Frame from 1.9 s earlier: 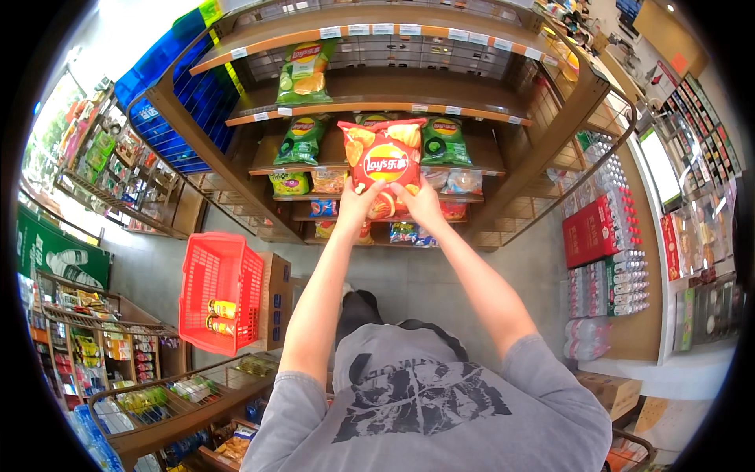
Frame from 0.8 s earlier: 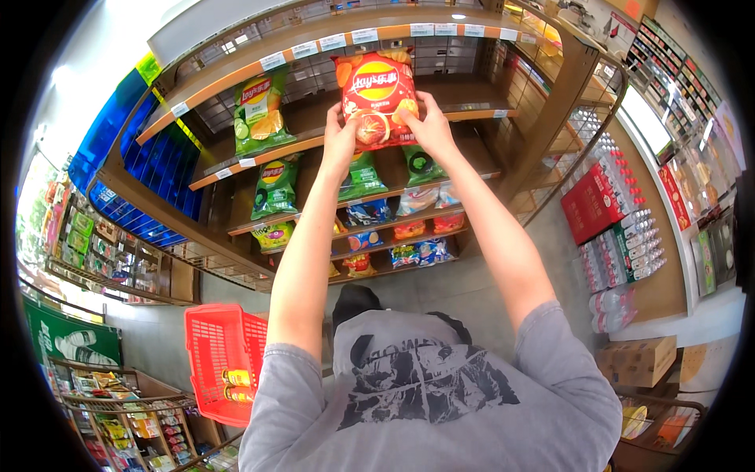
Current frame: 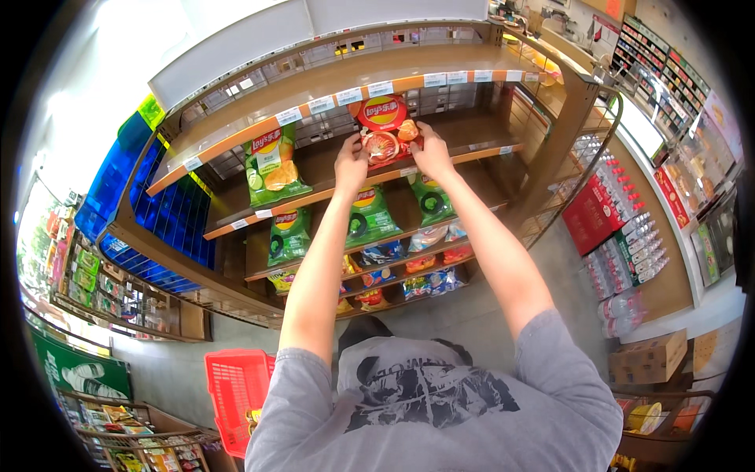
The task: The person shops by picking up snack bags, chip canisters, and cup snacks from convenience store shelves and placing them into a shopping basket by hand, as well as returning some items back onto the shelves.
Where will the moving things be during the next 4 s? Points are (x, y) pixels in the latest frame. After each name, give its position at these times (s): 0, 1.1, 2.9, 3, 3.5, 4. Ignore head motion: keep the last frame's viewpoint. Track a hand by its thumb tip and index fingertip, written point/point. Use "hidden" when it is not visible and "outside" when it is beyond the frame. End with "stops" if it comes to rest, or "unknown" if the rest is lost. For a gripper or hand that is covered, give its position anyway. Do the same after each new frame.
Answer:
yellow Lay's chip canister: (254, 415) (254, 415) (282, 412) (284, 407) (267, 411) (240, 391)
left hand: (366, 147)/(358, 135) (300, 369)/(293, 359) (296, 419)/(299, 420) (301, 411)/(303, 413) (281, 413)/(283, 413) (262, 404)/(255, 396)
right hand: (412, 141)/(419, 120) (322, 335)/(315, 330) (292, 414)/(292, 405) (294, 413)/(296, 403) (280, 414)/(277, 401) (254, 401)/(256, 382)

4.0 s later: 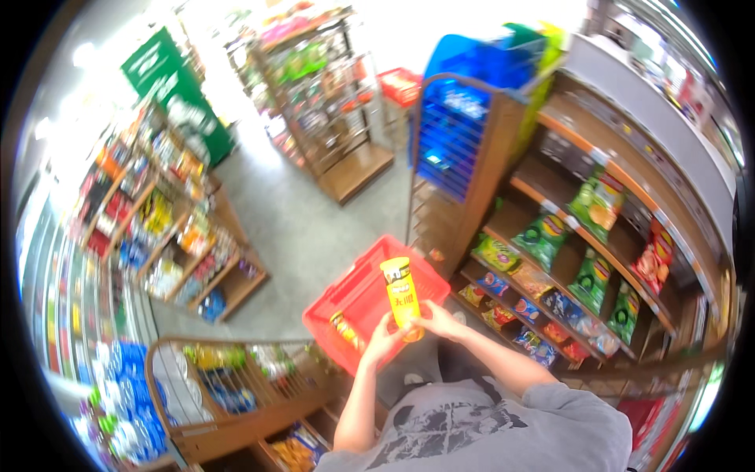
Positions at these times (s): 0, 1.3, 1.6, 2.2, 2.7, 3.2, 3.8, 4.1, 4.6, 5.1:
yellow Lay's chip canister: (402, 299) (645, 120) (630, 118) (634, 125) stops
red and yellow Lay's chip canister: (348, 333) (348, 333) (348, 333) (348, 333) (348, 333) (348, 333) (351, 334) (358, 330) (359, 329) (363, 305)
left hand: (411, 326)/(401, 310) (639, 131)/(634, 112) (616, 141)/(611, 120) (521, 212)/(523, 198) (369, 330)/(366, 323) (347, 352)/(340, 345) (367, 342)/(360, 343) (370, 347)/(358, 350) (373, 340)/(364, 347) (378, 328)/(369, 324)
right hand: (411, 319)/(417, 303) (642, 140)/(651, 124) (627, 144)/(641, 128) (584, 222)/(587, 212) (463, 262)/(459, 256) (392, 322)/(390, 316) (381, 328)/(378, 326) (370, 340)/(372, 330) (372, 337)/(376, 330) (384, 323)/(386, 307)

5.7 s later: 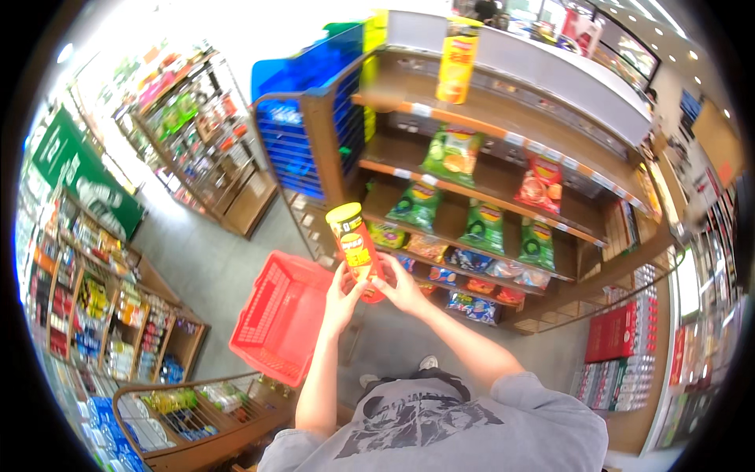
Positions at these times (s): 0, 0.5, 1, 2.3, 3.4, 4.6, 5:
red and yellow Lay's chip canister: (357, 251) (532, 117) (529, 88) (526, 95) stops
left hand: (366, 283)/(348, 262) (527, 156)/(513, 122) (526, 112)/(514, 89) (253, 360)/(247, 352) outside unknown
right hand: (373, 282)/(378, 255) (538, 161)/(550, 133) (529, 114)/(540, 99) (298, 325)/(293, 332) (297, 451)/(290, 462) unknown

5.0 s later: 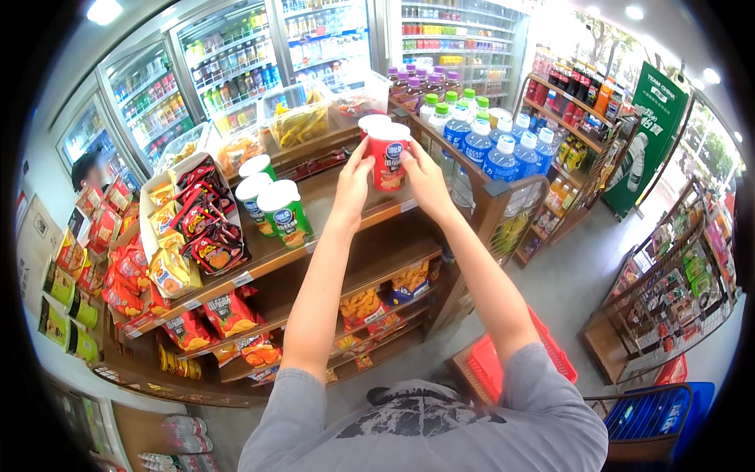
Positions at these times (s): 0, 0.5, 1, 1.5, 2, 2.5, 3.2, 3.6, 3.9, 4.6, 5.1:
red snack cup with white lid: (389, 157) (440, 219) (500, 305) (516, 356) (505, 353) (498, 346) (506, 340) (506, 340) (506, 340) hidden hidden
left hand: (367, 156)/(367, 139) (429, 223)/(416, 187) (493, 307)/(488, 281) (509, 358)/(505, 349) (499, 355)/(495, 349) (490, 356)/(486, 345) (488, 350)/(493, 346) (460, 346)/(464, 340) (414, 328)/(417, 317) (251, 273)/(266, 250) (258, 219)/(270, 208)
right hand: (404, 154)/(406, 135) (449, 243)/(476, 187) (509, 322)/(528, 281) (517, 362)/(539, 349) (499, 359)/(509, 362) (491, 351)/(503, 354) (494, 376)/(513, 365) (502, 368)/(515, 354) (481, 344)/(490, 328) (352, 261)/(353, 240) (306, 206)/(309, 185)

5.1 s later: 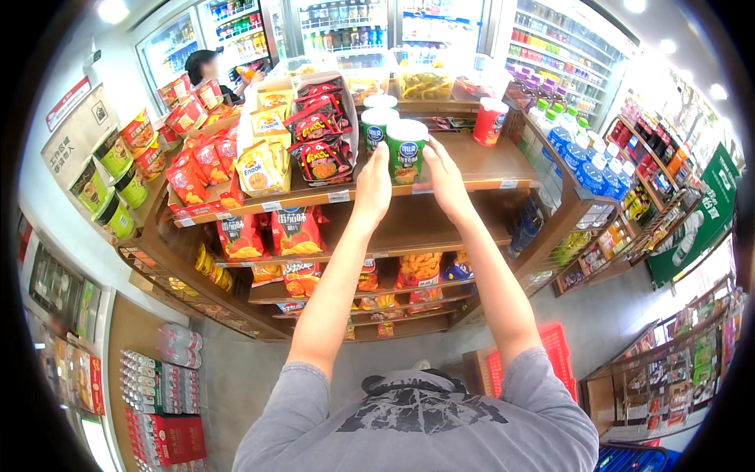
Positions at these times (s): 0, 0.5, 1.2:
green snack cup with white lid: (406, 151) (420, 137) (416, 250)
left hand: (380, 145)/(385, 143) (412, 165)/(395, 130) (409, 271)/(403, 242)
right hand: (427, 150)/(429, 135) (436, 155)/(444, 126) (413, 276)/(441, 239)

